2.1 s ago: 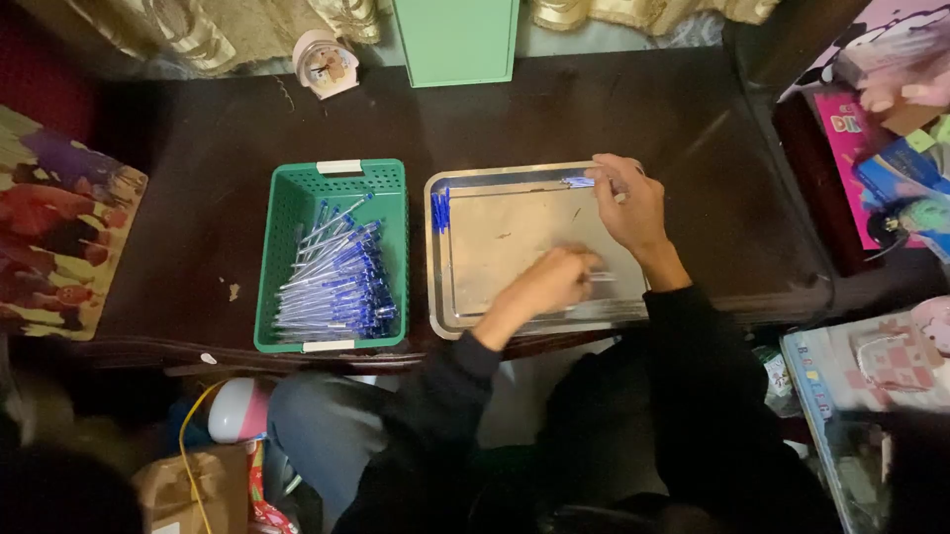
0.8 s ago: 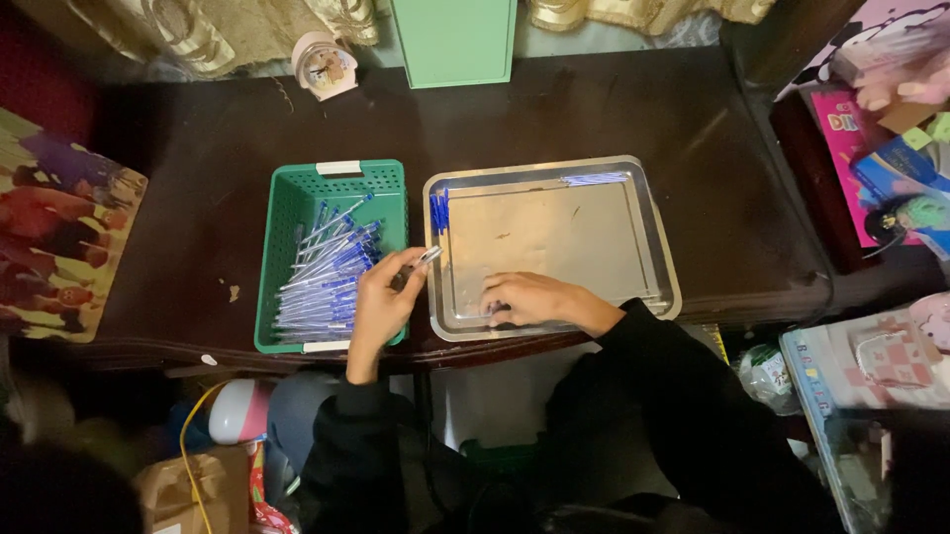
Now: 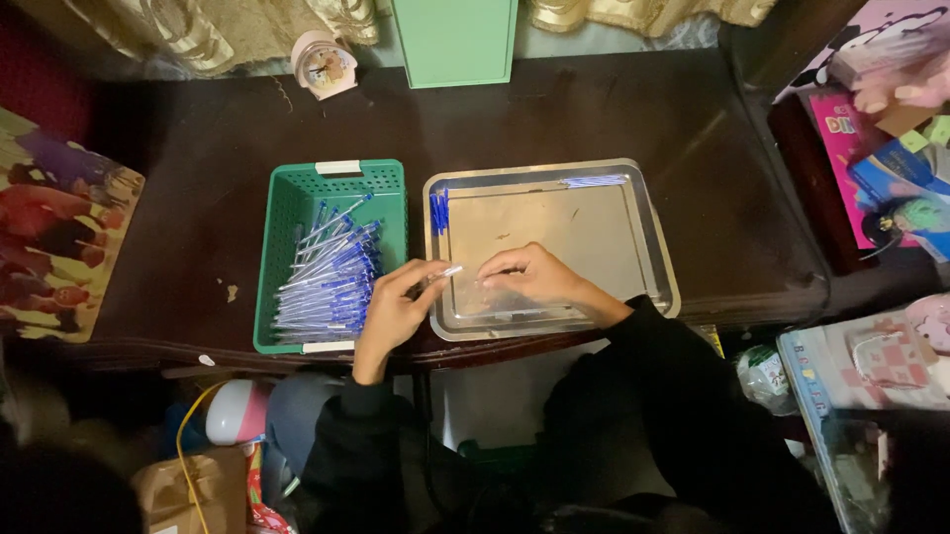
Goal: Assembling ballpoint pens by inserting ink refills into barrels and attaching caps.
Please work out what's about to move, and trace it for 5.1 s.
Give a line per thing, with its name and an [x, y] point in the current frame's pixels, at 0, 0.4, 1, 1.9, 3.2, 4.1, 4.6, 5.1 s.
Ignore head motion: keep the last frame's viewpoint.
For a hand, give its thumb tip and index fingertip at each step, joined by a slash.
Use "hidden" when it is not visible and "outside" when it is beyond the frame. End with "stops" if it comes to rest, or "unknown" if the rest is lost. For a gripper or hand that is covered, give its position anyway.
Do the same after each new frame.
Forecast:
clear pen barrel: [433, 277] [439, 284] [448, 286] [451, 280] [452, 233] [462, 235] [462, 240] [462, 245]
thin ink refill: hidden hidden hidden hidden [595, 183] [586, 175] [586, 192] [573, 204]
left hand: [446, 285]/[452, 269] [451, 291]/[459, 273] [457, 290]/[467, 276] [453, 287]/[466, 268] [441, 242]/[457, 225] [454, 243]/[471, 227] stops
right hand: [488, 287]/[479, 278] [489, 282]/[480, 272] [487, 275]/[479, 264] [534, 204]/[525, 189] [589, 189]/[591, 187] [571, 173]/[573, 167] [570, 189]/[568, 181] [561, 201]/[547, 181]

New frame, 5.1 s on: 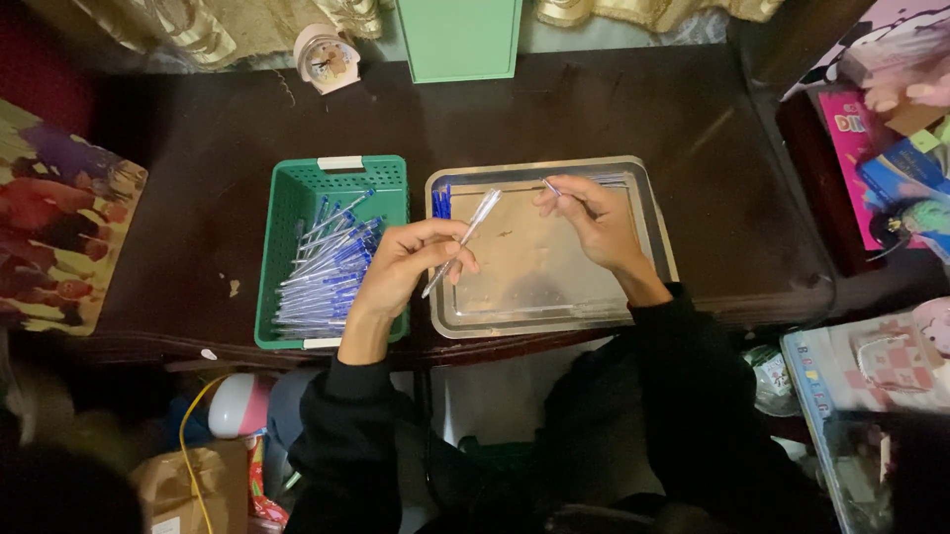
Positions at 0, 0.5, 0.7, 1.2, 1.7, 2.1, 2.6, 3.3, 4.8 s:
clear pen barrel: [462, 242] [463, 267] [469, 269] [470, 267] [441, 262] [457, 268] [459, 266] [462, 269] [450, 264]
thin ink refill: [573, 202] [528, 236] [523, 246] [516, 247] [548, 231] [563, 218] [555, 224] [539, 238] [602, 170]
left hand: [455, 246]/[471, 230] [460, 277]/[477, 274] [460, 272]/[472, 278] [455, 267]/[447, 289] [429, 270]/[449, 263] [450, 278]/[468, 269] [453, 276]/[467, 268] [459, 284]/[474, 269] [452, 276]/[463, 267]
right hand: [561, 199]/[547, 178] [509, 228]/[501, 241] [503, 245]/[488, 261] [497, 257]/[486, 269] [508, 257]/[499, 249] [521, 238]/[511, 226] [519, 229]/[522, 223] [507, 238]/[512, 227] [574, 186]/[576, 187]

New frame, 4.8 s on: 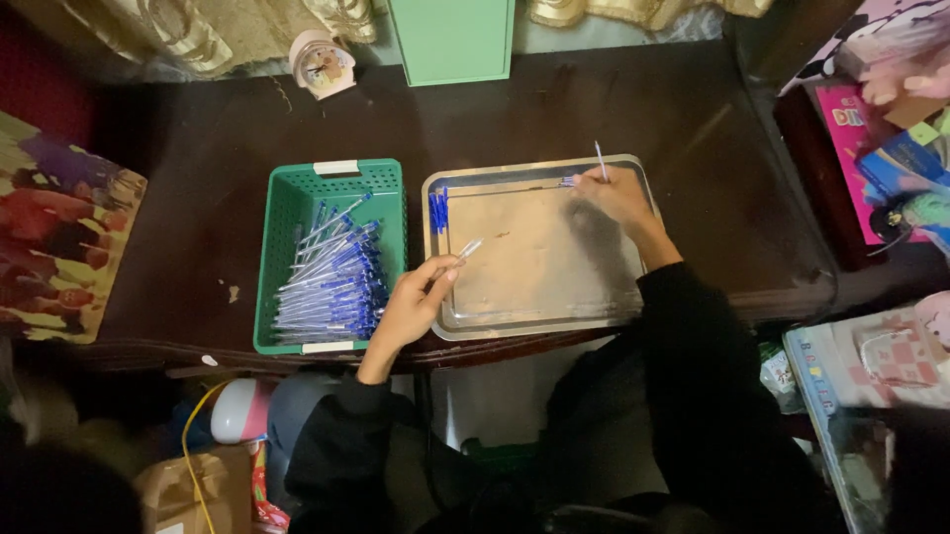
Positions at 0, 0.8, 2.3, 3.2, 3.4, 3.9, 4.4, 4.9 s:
clear pen barrel: [450, 263] [430, 267] [451, 292] [444, 284] [445, 286] [444, 270] stops
thin ink refill: [603, 168] [495, 275] [598, 180] stops
left hand: [452, 274]/[463, 265] [446, 270]/[446, 271] [457, 293]/[470, 290] [463, 285]/[465, 287] [464, 289]/[467, 286] [451, 272]/[463, 266] stops
right hand: [574, 184]/[576, 185] [476, 305]/[477, 294] [596, 190]/[601, 179] [475, 294]/[471, 279] [479, 285]/[474, 280] [546, 202]/[549, 208] [505, 251]/[505, 255] [515, 236]/[508, 233]

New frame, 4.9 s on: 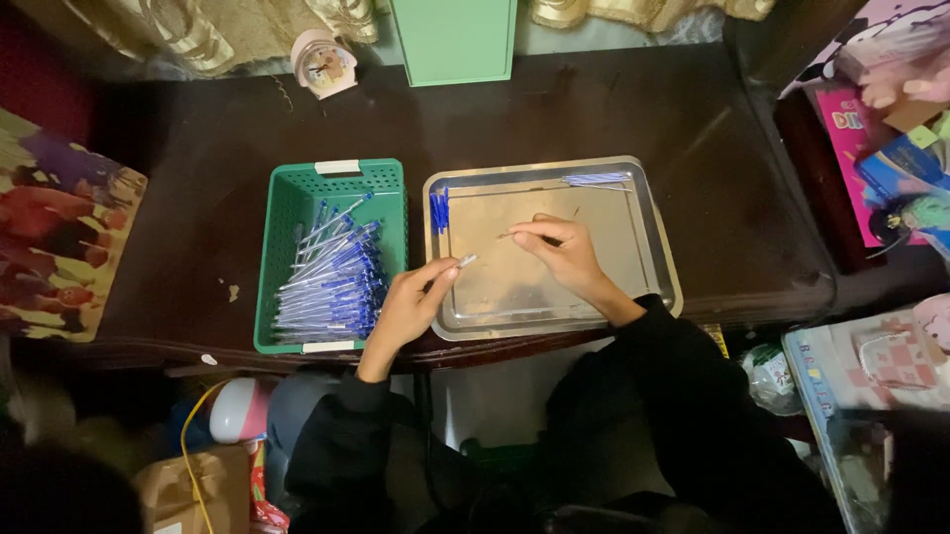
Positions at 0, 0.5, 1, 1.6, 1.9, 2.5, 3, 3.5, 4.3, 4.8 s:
thin ink refill: [601, 185] [601, 185] [601, 185] [601, 185] [601, 185] [596, 186] [592, 182] [541, 229] [531, 240] [518, 251]
right hand: [515, 236]/[508, 233] [500, 255]/[494, 246] [495, 262]/[488, 253] [521, 230]/[513, 217] [605, 193]/[598, 189] [611, 192]/[608, 189] [611, 194]/[609, 183] [554, 239]/[546, 227] [536, 243]/[534, 236] [526, 252]/[520, 244]

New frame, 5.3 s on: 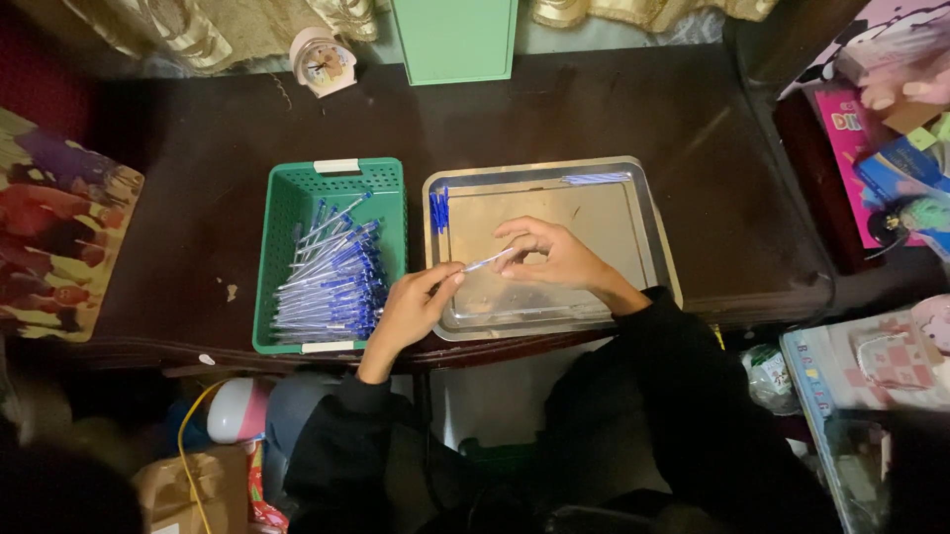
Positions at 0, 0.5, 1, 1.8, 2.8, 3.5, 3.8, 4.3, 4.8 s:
blue pen cap: hidden hidden [445, 206] [464, 208] [509, 261] [506, 259] [502, 256] [485, 271] [479, 274]
right hand: [507, 277]/[493, 231] [502, 252]/[492, 234] [469, 196]/[452, 185] [476, 210]/[469, 203] [525, 262]/[519, 261] [520, 253]/[514, 257] [517, 252]/[511, 250] [502, 265]/[497, 265] [497, 271]/[490, 263]

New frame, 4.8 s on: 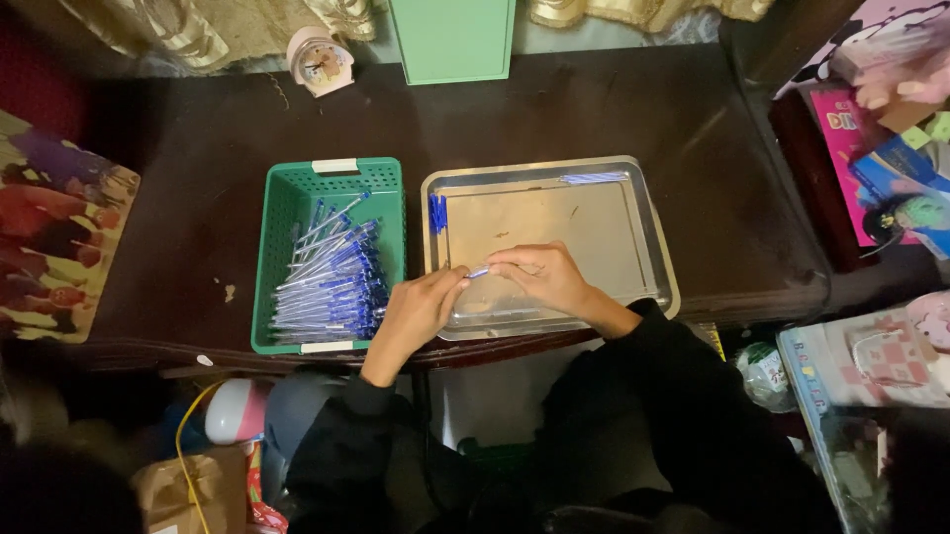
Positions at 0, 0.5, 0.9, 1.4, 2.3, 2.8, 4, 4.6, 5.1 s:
clear pen barrel: [460, 280] [358, 253] [329, 263] [326, 267] hidden hidden hidden hidden hidden
blue pen cap: [478, 273] [382, 242] hidden hidden hidden hidden hidden hidden hidden
clear pen barrel: hidden hidden hidden hidden hidden hidden [611, 294] [531, 277] [449, 270]
left hand: [464, 282]/[470, 276] [365, 258]/[368, 256] [335, 272]/[343, 268] [325, 278]/[337, 276] [468, 283]/[494, 267] [620, 295]/[628, 273] [631, 295]/[634, 277] [525, 282]/[541, 275] [454, 277]/[471, 258]
right hand: [495, 270]/[489, 262] [533, 240]/[531, 217] [561, 202]/[560, 184] [562, 197]/[558, 188] [578, 190]/[573, 183] [584, 185]/[580, 181] [581, 185]/[578, 181] [565, 211]/[556, 206] [486, 312]/[464, 288]

